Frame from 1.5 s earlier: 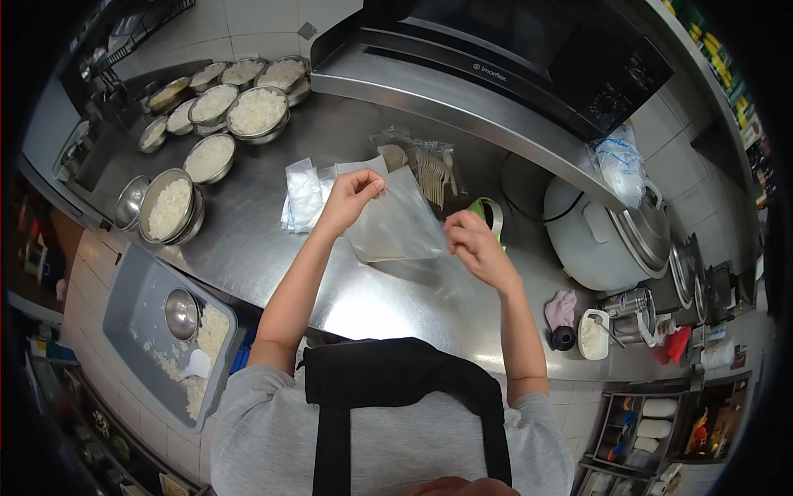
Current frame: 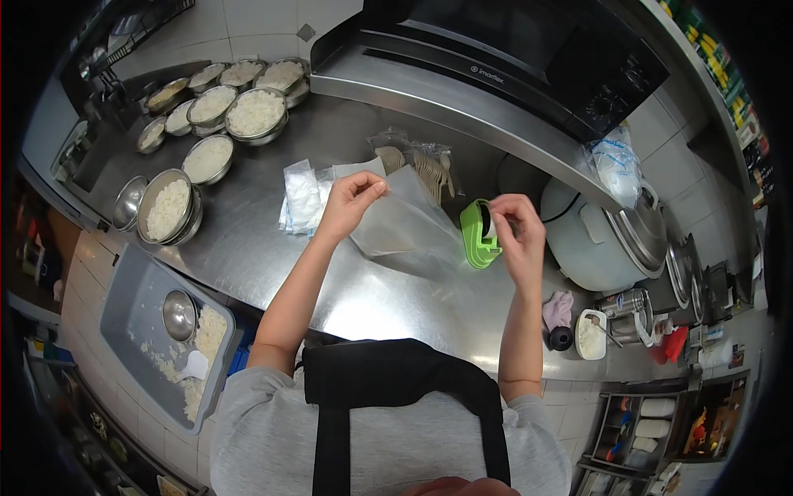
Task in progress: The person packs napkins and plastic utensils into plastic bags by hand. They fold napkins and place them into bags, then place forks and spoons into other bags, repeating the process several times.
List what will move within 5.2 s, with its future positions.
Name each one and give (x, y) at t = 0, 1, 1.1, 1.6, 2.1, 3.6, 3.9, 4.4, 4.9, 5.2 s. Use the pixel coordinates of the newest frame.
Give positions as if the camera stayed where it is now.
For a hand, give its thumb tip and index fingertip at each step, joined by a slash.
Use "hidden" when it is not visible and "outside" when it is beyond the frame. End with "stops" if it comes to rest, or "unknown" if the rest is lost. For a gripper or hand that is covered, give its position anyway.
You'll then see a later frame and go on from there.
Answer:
clear plastic bag with napkin and cutlery: (404, 221) (406, 270) (407, 276) (393, 277) (404, 253) (410, 275) (393, 284) (390, 275) (400, 252) (395, 261)
left hand: (382, 181)/(384, 187) (361, 276)/(361, 278) (361, 287)/(360, 289) (352, 288)/(351, 288) (339, 247)/(345, 252) (388, 277)/(401, 259) (371, 282)/(375, 278) (370, 281)/(381, 285) (382, 263)/(394, 263) (391, 273)/(395, 264)
right hand: (492, 213)/(493, 209) (464, 279)/(464, 277) (464, 286)/(464, 283) (422, 294)/(424, 287) (455, 235)/(456, 235) (447, 261)/(454, 255) (442, 262)/(444, 257) (430, 234)/(425, 230) (417, 233)/(415, 232) (416, 276)/(415, 266)

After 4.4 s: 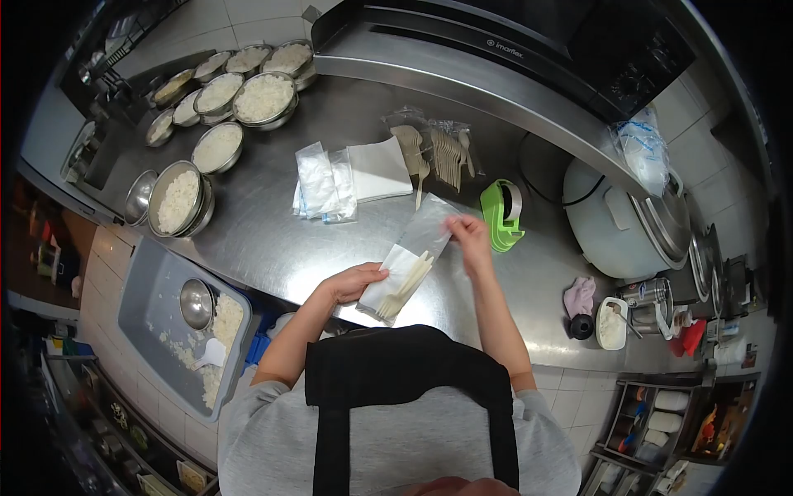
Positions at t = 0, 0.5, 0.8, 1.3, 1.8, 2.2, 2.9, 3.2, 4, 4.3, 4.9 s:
clear plastic bag with napkin and cutlery: (408, 260) (417, 236) (411, 246) (406, 253) (407, 261) (405, 253) (408, 265) (402, 254) (400, 255) (403, 252) (400, 263)
left hand: (387, 267)/(399, 270) (399, 248)/(412, 248) (408, 258)/(412, 249) (396, 297)/(408, 275) (391, 297)/(404, 288) (396, 264)/(392, 270) (403, 258)/(419, 265) (399, 252)/(412, 256) (397, 254)/(410, 257) (400, 252)/(414, 256) (393, 257)/(405, 266)
right hand: (449, 218)/(444, 213) (435, 217)/(432, 216) (434, 261)/(433, 251) (423, 296)/(418, 287) (421, 299)/(415, 290) (417, 280)/(419, 279) (426, 277)/(425, 283) (529, 224)/(528, 225) (515, 238)/(516, 239) (508, 249)/(505, 247) (410, 258)/(428, 223)

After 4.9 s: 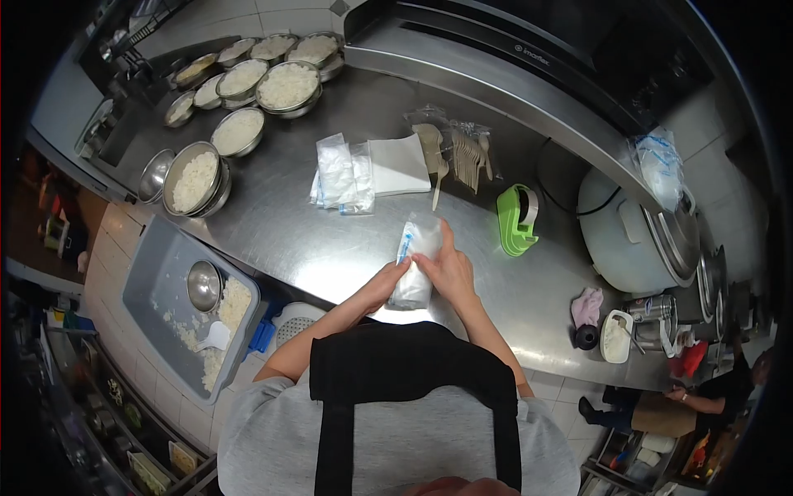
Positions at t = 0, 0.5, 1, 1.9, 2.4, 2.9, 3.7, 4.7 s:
clear plastic bag with napkin and cutlery: (415, 258) (338, 172) (342, 175) (336, 171) stops
clear plastic bag with blue print: hidden hidden hidden hidden hidden (661, 171) (659, 179) (465, 267)
left hand: (408, 252)/(419, 262) (340, 165)/(322, 139) (364, 186)/(354, 155) (379, 208)/(366, 172) (387, 251)/(386, 226) (395, 252)/(398, 229) (625, 226)/(658, 202) (467, 257)/(472, 251)
right hand: (425, 255)/(445, 220) (474, 280)/(487, 260) (529, 247)/(547, 240) (571, 263)/(574, 265) (456, 170)/(463, 176) (652, 166)/(659, 163) (678, 175)/(680, 177) (509, 244)/(512, 241)

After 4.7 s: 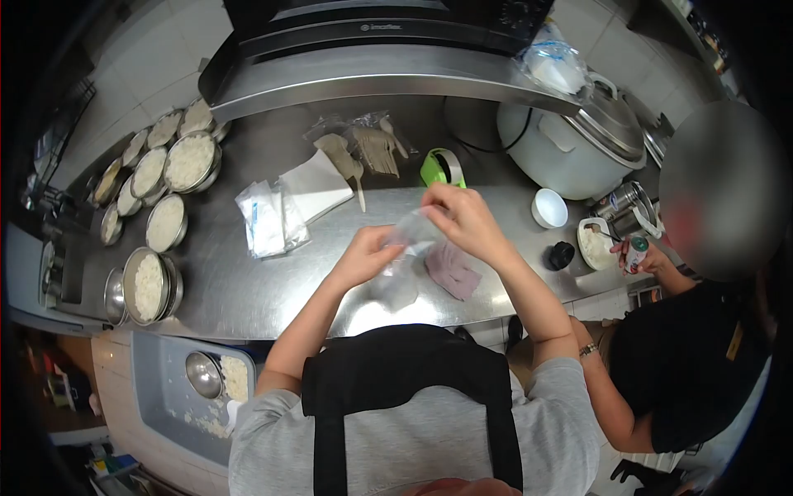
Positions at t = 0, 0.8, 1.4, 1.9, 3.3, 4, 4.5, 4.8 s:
clear plastic bag with blue print: (404, 254) (345, 245) (340, 243) (348, 237) (353, 219) (370, 226) stops
left hand: (403, 243)/(406, 235) (353, 232)/(354, 227) (344, 226)/(333, 203) (371, 211)/(369, 205) (341, 277)/(349, 265) (354, 292)/(364, 284) (341, 288)/(349, 276) (350, 280)/(357, 268)
right hand: (433, 214)/(435, 209) (378, 231)/(377, 233) (385, 217)/(403, 216) (378, 189)/(386, 179) (404, 259)/(396, 247) (359, 191)/(359, 186) (334, 190)/(336, 190) (335, 190)/(335, 189)

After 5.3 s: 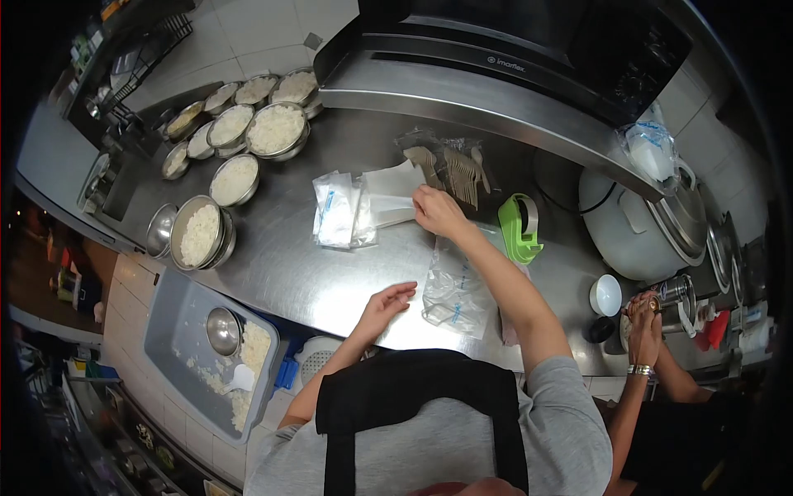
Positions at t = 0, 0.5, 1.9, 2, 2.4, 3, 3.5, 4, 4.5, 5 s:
clear plastic bag with blue print: (461, 285) (461, 285) (461, 285) (461, 285) (461, 285) (461, 285) (459, 275) (465, 286) (467, 290) (483, 287)
white paper napkin: (393, 191) (422, 285) (435, 300) (435, 301) (435, 292) (452, 287) (508, 282) (525, 297) (521, 314) (485, 331)
left hand: (406, 296)/(416, 285) (385, 254)/(426, 252) (412, 293)/(421, 290) (419, 300)/(421, 295) (415, 287)/(417, 284) (434, 285)/(438, 277) (433, 313)/(446, 304) (441, 306)/(444, 307) (440, 307)/(444, 306) (461, 299)/(479, 290)
right hand: (422, 207)/(421, 204) (433, 317)/(434, 302) (444, 298)/(450, 293) (444, 297)/(449, 287) (467, 292)/(472, 259) (474, 303)/(475, 285) (507, 298)/(512, 281) (521, 309)/(545, 280) (519, 326)/(526, 304) (487, 346)/(490, 321)

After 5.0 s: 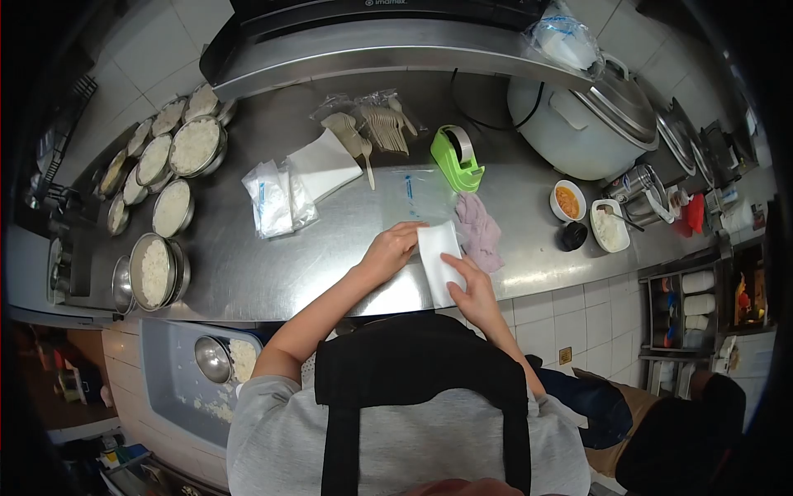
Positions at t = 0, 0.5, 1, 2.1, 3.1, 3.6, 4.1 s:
clear plastic bag with blue print: (414, 213) (415, 212) (436, 227) (366, 236) (371, 231) (363, 240) (363, 225)
white paper napkin: (441, 263) (434, 263) (440, 248) (357, 242) (348, 231) (343, 237) (350, 231)
left hand: (414, 242)/(429, 228) (408, 240)/(429, 217) (429, 273)/(462, 249) (408, 266)/(430, 242) (329, 234)/(329, 227) (368, 258)/(337, 219) (372, 253)/(339, 218)
right hand: (454, 281)/(448, 254) (451, 274)/(433, 253) (455, 267)/(447, 248) (369, 239)/(365, 221) (356, 229)/(356, 211) (371, 236)/(372, 221) (410, 196)/(412, 199)

